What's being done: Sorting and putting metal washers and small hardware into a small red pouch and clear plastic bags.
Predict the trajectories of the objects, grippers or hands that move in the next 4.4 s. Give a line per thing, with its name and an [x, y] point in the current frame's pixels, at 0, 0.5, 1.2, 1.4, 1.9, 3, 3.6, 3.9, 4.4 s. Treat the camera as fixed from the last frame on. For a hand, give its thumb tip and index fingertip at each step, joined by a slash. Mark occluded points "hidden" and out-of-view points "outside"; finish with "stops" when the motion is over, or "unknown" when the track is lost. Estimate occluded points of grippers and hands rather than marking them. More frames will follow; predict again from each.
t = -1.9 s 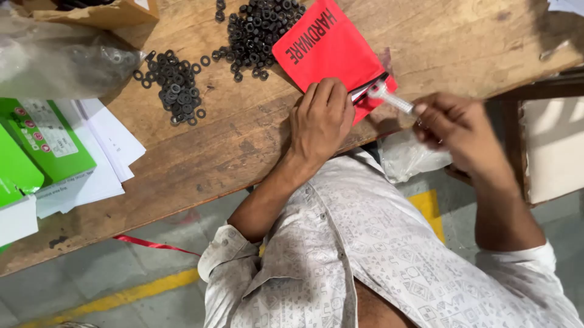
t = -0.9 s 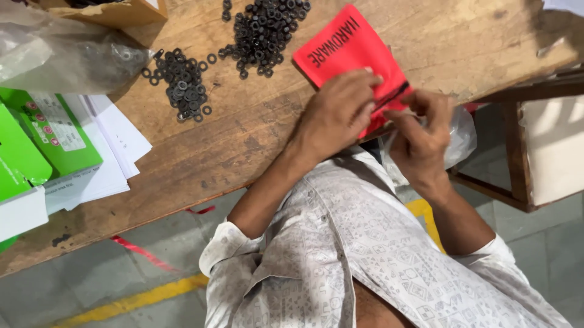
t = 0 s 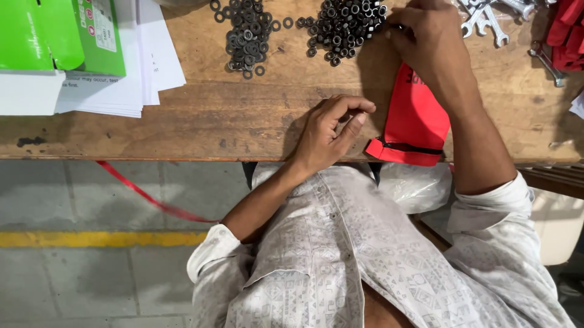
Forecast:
handful of black nuts: hidden hidden hidden [314, 105] [315, 97] [303, 100] stops
left hand: [363, 116]/[368, 106] [344, 98]/[349, 74] [287, 85]/[320, 62] [278, 82]/[323, 67] [273, 83]/[318, 68] [262, 88]/[307, 60] [267, 90]/[310, 64] [261, 92]/[304, 61] [259, 92]/[301, 65]
right hand: [395, 33]/[392, 23] [410, 40]/[403, 25] [370, 71]/[366, 59] [331, 111]/[319, 97] [333, 108]/[324, 89] [350, 68]/[361, 62] [361, 55]/[364, 54] [344, 70]/[346, 44] [349, 64]/[353, 53]

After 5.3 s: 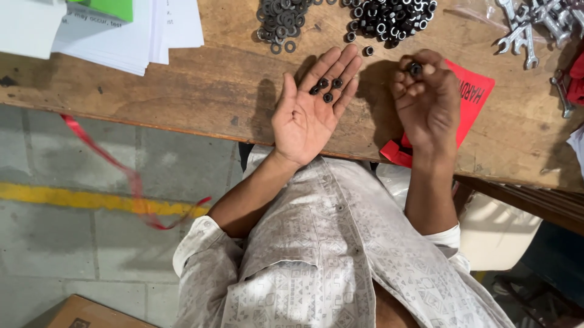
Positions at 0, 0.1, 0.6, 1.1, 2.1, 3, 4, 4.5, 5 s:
handful of black nuts: [326, 87] [327, 88] [326, 87] [327, 87] [330, 89] [332, 89] [338, 92] stops
handful of black nuts: [415, 69] [406, 74] [401, 74] [396, 74] [392, 83] [388, 83] [386, 94] stops
left hand: [286, 72]/[336, 53] [286, 71]/[339, 49] [286, 71]/[337, 52] [286, 71]/[339, 51] [290, 70]/[342, 49] [291, 71]/[345, 50] [342, 110]/[351, 58] [346, 95]/[352, 63] [320, 84]/[349, 56]
right hand: [425, 68]/[417, 65] [432, 66]/[405, 52] [386, 58]/[385, 47] [433, 65]/[406, 48] [434, 71]/[396, 58] [400, 79]/[392, 59] [394, 99]/[390, 72] [393, 102]/[389, 76] [408, 93]/[393, 74]

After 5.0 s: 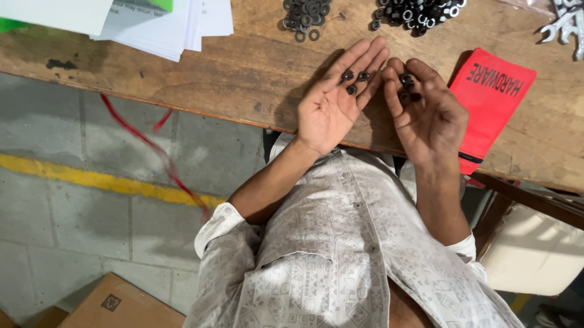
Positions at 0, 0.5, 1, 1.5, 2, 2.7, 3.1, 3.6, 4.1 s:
red HARDWARE pouch: [480, 108] [480, 108] [480, 108] [501, 108] [544, 107] [533, 91] [508, 83] [472, 75] [472, 75]
handful of black nuts: [352, 80] [377, 80] [447, 138] [518, 197] [551, 160] hidden hidden hidden hidden
left hand: [335, 74]/[365, 45] [359, 63]/[385, 58] [482, 90]/[502, 102] [474, 142]/[482, 136] [534, 147]/[541, 136] [529, 125]/[540, 113] [449, 129]/[458, 118] [259, 94]/[272, 76] [241, 88]/[256, 61]
right hand: [429, 82]/[413, 64] [460, 102]/[424, 63] [464, 91]/[449, 69] [547, 196]/[532, 186] outside/[572, 127] [571, 152]/[537, 137] [513, 121]/[517, 108] [279, 35]/outside [285, 14]/[278, 1]

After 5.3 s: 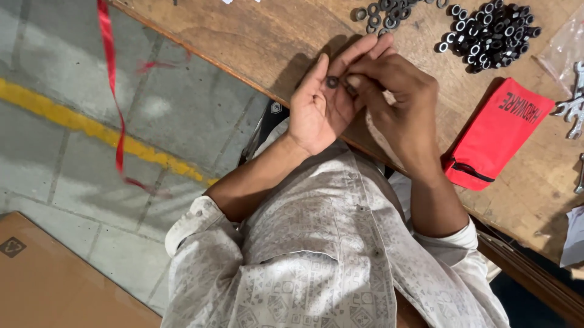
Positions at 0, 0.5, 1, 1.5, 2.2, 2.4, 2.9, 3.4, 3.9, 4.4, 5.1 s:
handful of dark washers: [342, 84] [346, 78] [348, 76] [346, 75] [342, 81] [339, 77] [344, 70] [336, 72] [337, 69] [336, 74] [339, 75]
left hand: [320, 54]/[368, 44] [319, 53]/[365, 37] [318, 55]/[362, 39] [315, 53]/[361, 37] [311, 55]/[360, 39] [310, 55]/[357, 42] [311, 49]/[362, 28] [300, 56]/[345, 27] [299, 56]/[346, 24] [298, 61]/[343, 31] [300, 59]/[346, 37]
right hand: [358, 77]/[352, 65] [370, 81]/[366, 59] [391, 81]/[381, 62] [391, 66]/[387, 58] [376, 63]/[376, 57] [351, 61]/[355, 51] [425, 51]/[425, 41] [397, 48]/[397, 39] [365, 85]/[362, 73] [379, 50]/[385, 37] [354, 47]/[357, 30]

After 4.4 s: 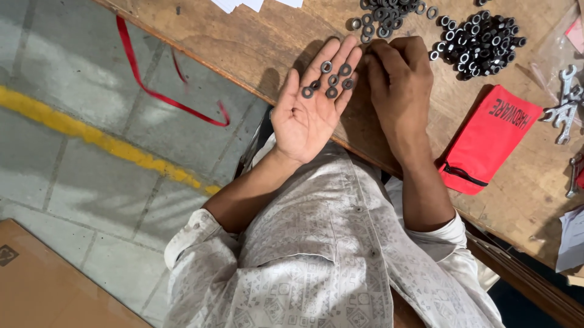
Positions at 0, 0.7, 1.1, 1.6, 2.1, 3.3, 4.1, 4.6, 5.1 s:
handful of dark washers: [329, 80] [332, 81] [345, 83] [359, 69] [354, 75] [344, 78] [357, 76] [339, 105] [329, 85]
left hand: [293, 67]/[336, 39] [295, 66]/[339, 45] [307, 70]/[351, 54] [321, 57]/[362, 40] [305, 69]/[350, 48] [295, 61]/[353, 39] [308, 61]/[359, 52] [284, 90]/[349, 65] [295, 59]/[329, 71]
right hand: [370, 58]/[376, 46] [347, 54]/[349, 38] [397, 57]/[394, 49] unknown

